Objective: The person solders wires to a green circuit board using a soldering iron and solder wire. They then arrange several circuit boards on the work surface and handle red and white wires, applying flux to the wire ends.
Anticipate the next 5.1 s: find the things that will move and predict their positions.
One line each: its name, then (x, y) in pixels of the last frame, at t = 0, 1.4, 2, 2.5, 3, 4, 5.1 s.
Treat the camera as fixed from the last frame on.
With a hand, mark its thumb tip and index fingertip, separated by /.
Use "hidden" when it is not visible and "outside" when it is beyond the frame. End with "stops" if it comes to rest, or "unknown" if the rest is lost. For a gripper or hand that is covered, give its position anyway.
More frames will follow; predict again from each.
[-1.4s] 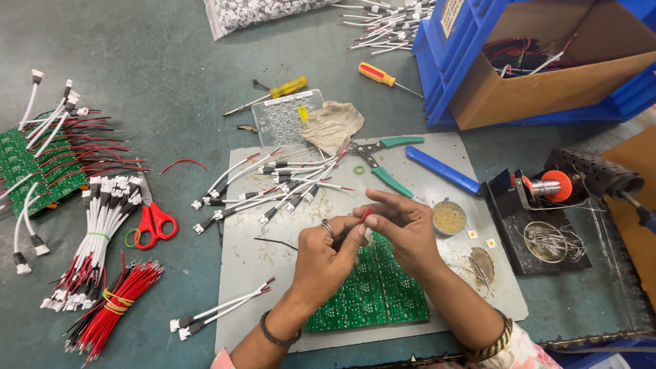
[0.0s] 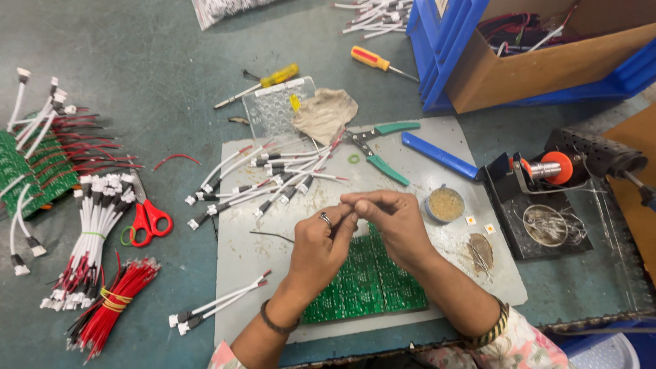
small bunch of red wires: hidden (367, 239) (351, 234) (349, 235) (347, 236) (346, 233) (337, 231)
round blue flux tin: (444, 205) (426, 196) (382, 198) (379, 205) (376, 210) (382, 204) (378, 208)
left hand: (355, 214)/(355, 208) (369, 238)/(366, 246) (353, 232)/(350, 241) (352, 234)/(349, 245) (350, 234)/(348, 242) (353, 233)/(337, 243) (345, 230)/(332, 243)
right hand: (359, 206)/(348, 197) (414, 213)/(456, 154) (382, 227)/(424, 178) (385, 229)/(426, 189) (382, 233)/(423, 193) (386, 227)/(431, 186) (383, 233)/(426, 190)

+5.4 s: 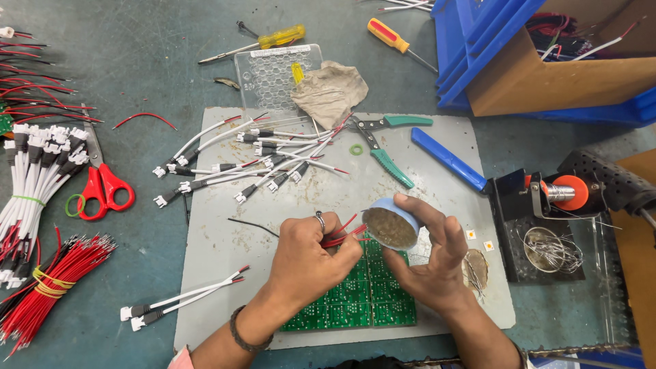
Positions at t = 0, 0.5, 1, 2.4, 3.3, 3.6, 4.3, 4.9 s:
right hand: (384, 245)/(452, 219) (379, 247)/(438, 227) (382, 243)/(446, 224) (380, 247)/(441, 226) (382, 246)/(440, 223) (382, 245)/(445, 221) (386, 244)/(458, 217) (386, 246)/(459, 219)

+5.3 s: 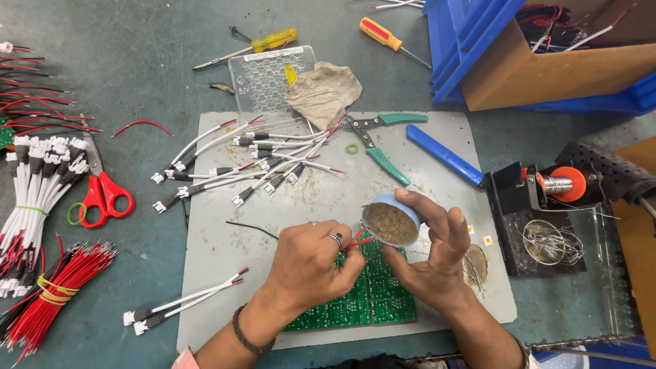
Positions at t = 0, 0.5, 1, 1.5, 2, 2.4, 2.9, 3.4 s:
small bunch of red wires: (351, 244) (337, 238) (336, 227) (346, 234) (347, 234) (329, 223) (327, 222) (287, 192)
round blue flux tin: (392, 220) (394, 220) (396, 217) (395, 218) (392, 220) (393, 214) (429, 196) (417, 198)
left hand: (354, 248)/(342, 249) (348, 241)/(323, 253) (359, 233)/(334, 245) (362, 235)/(344, 237) (362, 235)/(347, 237) (357, 229)/(343, 234) (349, 224)/(348, 233) (304, 196)/(304, 201)
right hand: (385, 243)/(455, 210) (386, 241)/(461, 210) (386, 238)/(463, 208) (385, 239)/(460, 209) (384, 242)/(456, 210) (384, 236)/(456, 202) (412, 213)/(492, 156) (418, 217)/(462, 158)

